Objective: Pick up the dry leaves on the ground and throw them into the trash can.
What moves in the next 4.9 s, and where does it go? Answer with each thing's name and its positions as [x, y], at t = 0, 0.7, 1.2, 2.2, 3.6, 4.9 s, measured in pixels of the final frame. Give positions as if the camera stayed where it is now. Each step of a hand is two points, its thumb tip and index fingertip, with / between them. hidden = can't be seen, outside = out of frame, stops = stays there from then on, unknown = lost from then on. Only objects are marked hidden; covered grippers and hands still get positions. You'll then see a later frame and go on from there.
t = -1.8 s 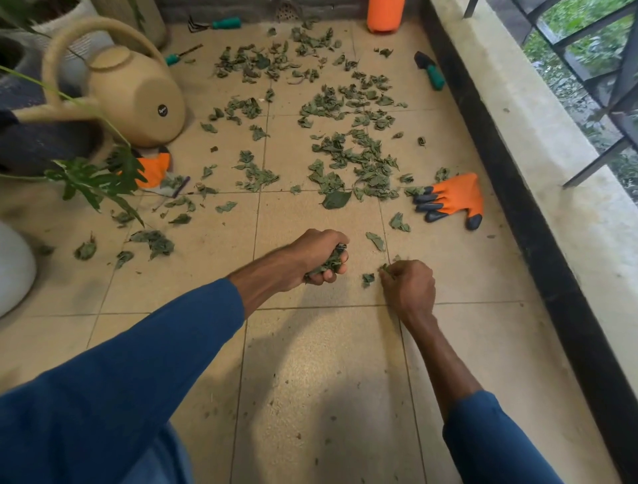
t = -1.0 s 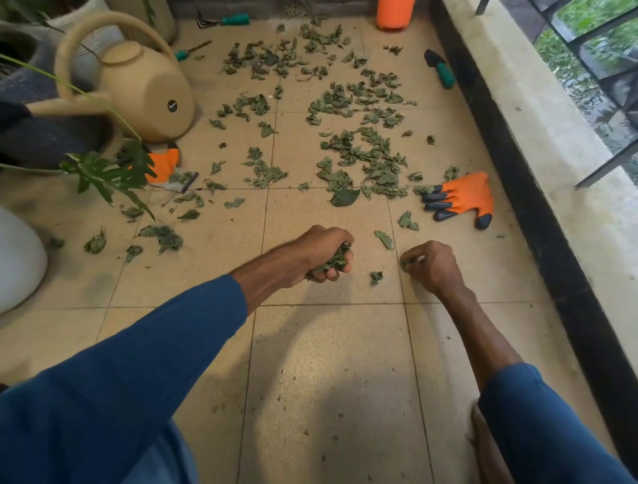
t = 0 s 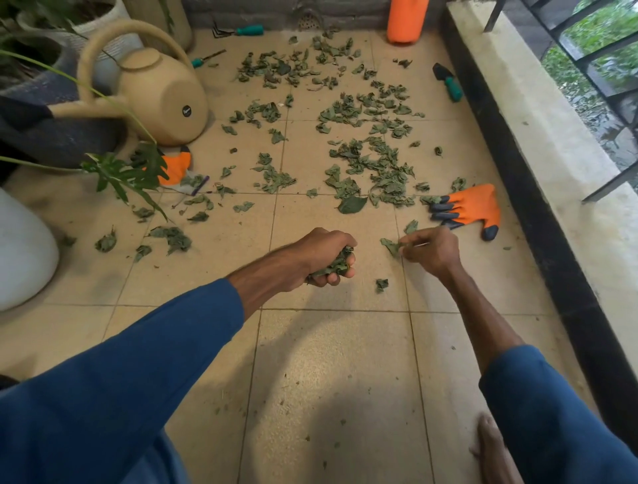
folded dry leaf: [411, 227] [411, 227] [411, 227] [411, 227] [376, 223] hidden
left hand: [353, 243]/[351, 260] [342, 244]/[341, 261] [354, 247]/[352, 265] [343, 243]/[350, 260] [350, 238]/[356, 253] [176, 206]/[192, 217]
right hand: [403, 251]/[404, 244] [396, 256]/[398, 245] [375, 295]/[370, 293] [337, 257]/[335, 253] [381, 226]/[378, 215] [180, 195]/[179, 193]

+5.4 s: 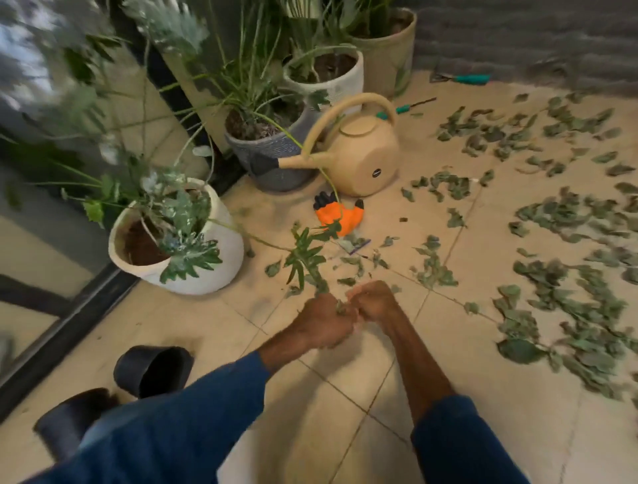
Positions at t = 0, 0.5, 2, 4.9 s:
bunch of dry leaves: [341, 307] [296, 341] [251, 324] [241, 320]
left hand: [353, 310]/[351, 326] [309, 334]/[298, 346] [264, 317]/[256, 324] [253, 298]/[241, 303]
right hand: [351, 305]/[349, 303] [330, 318]/[334, 314] [312, 309]/[306, 300] [268, 291]/[263, 281]

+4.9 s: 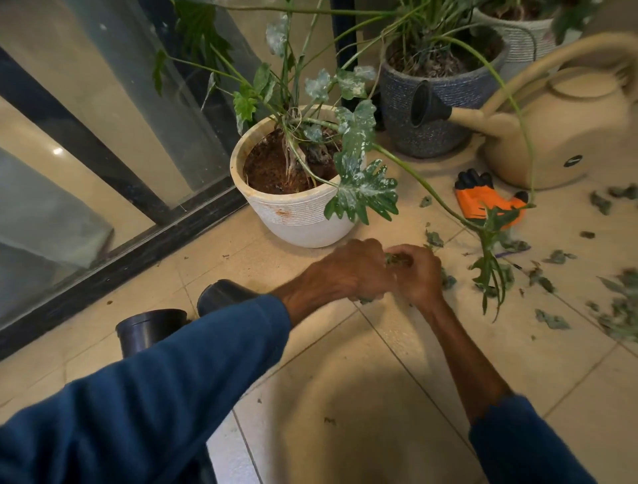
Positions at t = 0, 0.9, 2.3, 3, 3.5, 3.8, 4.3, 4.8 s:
bunch of dry leaves: [365, 296] [369, 279] [371, 282] [367, 291] [368, 292] stops
clump of dark dry leaves: [447, 280] [447, 280] [440, 275] [434, 297] [434, 297] [426, 293] [430, 310] [434, 284]
left hand: [388, 275]/[369, 276] [386, 257]/[388, 278] [385, 270]/[381, 277] [384, 281]/[378, 290] [388, 283]/[382, 292] [385, 285]/[380, 292] stops
right hand: [389, 270]/[386, 257] [380, 286]/[391, 264] [436, 283]/[454, 273] [443, 308]/[453, 295] [459, 320]/[456, 307] [431, 289]/[431, 282] [438, 309]/[439, 306] [438, 285]/[435, 283]

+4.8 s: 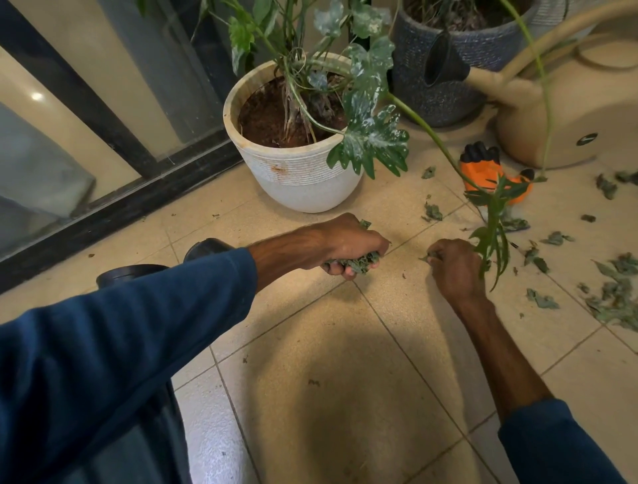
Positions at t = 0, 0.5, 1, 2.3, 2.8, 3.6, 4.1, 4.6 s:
bunch of dry leaves: [360, 261] [354, 261] [351, 260] [414, 264] [439, 288] [481, 327] [468, 316] [405, 296]
crinkled dry leaf: [433, 212] [433, 212] [423, 211] [432, 298] [559, 301] hidden hidden hidden
dark dry leaf: hidden hidden hidden hidden hidden [504, 271] [504, 271] [486, 264]
left hand: [380, 253]/[372, 263] [375, 253]/[368, 263] [372, 247]/[364, 258] [431, 248]/[422, 260] unknown
right hand: [433, 259]/[430, 256] [435, 259]/[427, 254] [431, 218]/[424, 214] [434, 291]/[444, 277] [550, 307]/[558, 296] [503, 317]/[508, 308] [502, 319]/[508, 315] [468, 266]/[477, 264]

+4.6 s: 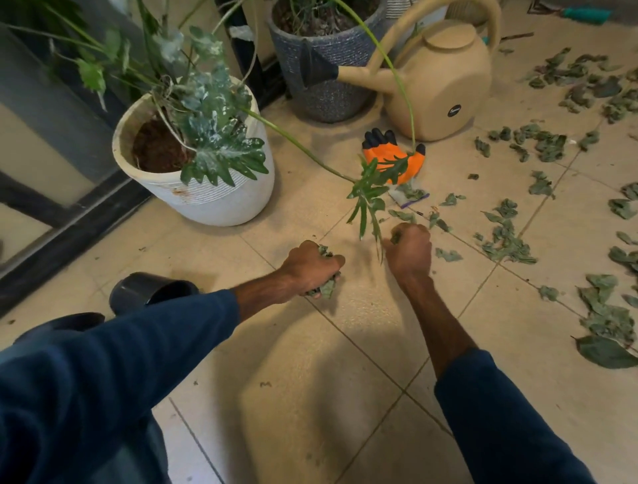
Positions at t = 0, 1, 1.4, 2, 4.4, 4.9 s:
bunch of dry leaves: [325, 281] [308, 286] [301, 286] [317, 290] hidden hidden
left hand: [339, 261]/[332, 276] [323, 262]/[319, 279] [315, 262]/[311, 279] [334, 268]/[329, 285] unknown
right hand: [382, 241]/[389, 237] [374, 236]/[369, 231] [346, 231]/[349, 226] [370, 257]/[367, 254] [434, 280]/[440, 256] [424, 272]/[419, 247]

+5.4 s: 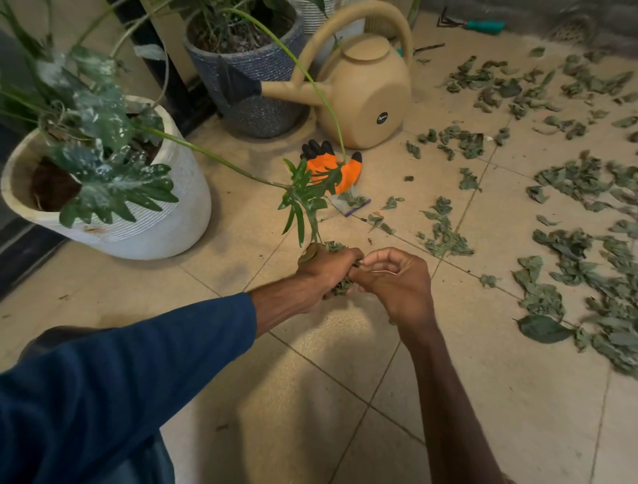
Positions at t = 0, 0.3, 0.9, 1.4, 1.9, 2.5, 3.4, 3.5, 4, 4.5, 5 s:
bunch of dry leaves: [341, 279] [323, 274] [299, 283] [311, 291] [295, 292] [303, 293] [303, 295] [306, 295] [309, 297] [309, 300] [304, 299]
left hand: [358, 251]/[351, 259] [335, 252]/[334, 261] [319, 262]/[310, 269] [330, 274]/[325, 281] [312, 275]/[305, 280] [321, 277]/[315, 284] [323, 280]/[314, 284] [324, 280]/[316, 285] [330, 280]/[316, 280] [328, 285]/[316, 287] [325, 284]/[313, 287]
right hand: [350, 273]/[362, 263] [365, 258]/[365, 245] [361, 204]/[355, 202] [340, 218]/[330, 213] [338, 209]/[331, 202] [342, 245]/[336, 235] [384, 233]/[375, 223] [382, 232]/[370, 222] [404, 210]/[400, 205] [390, 240]/[383, 230] [396, 228]/[394, 227]

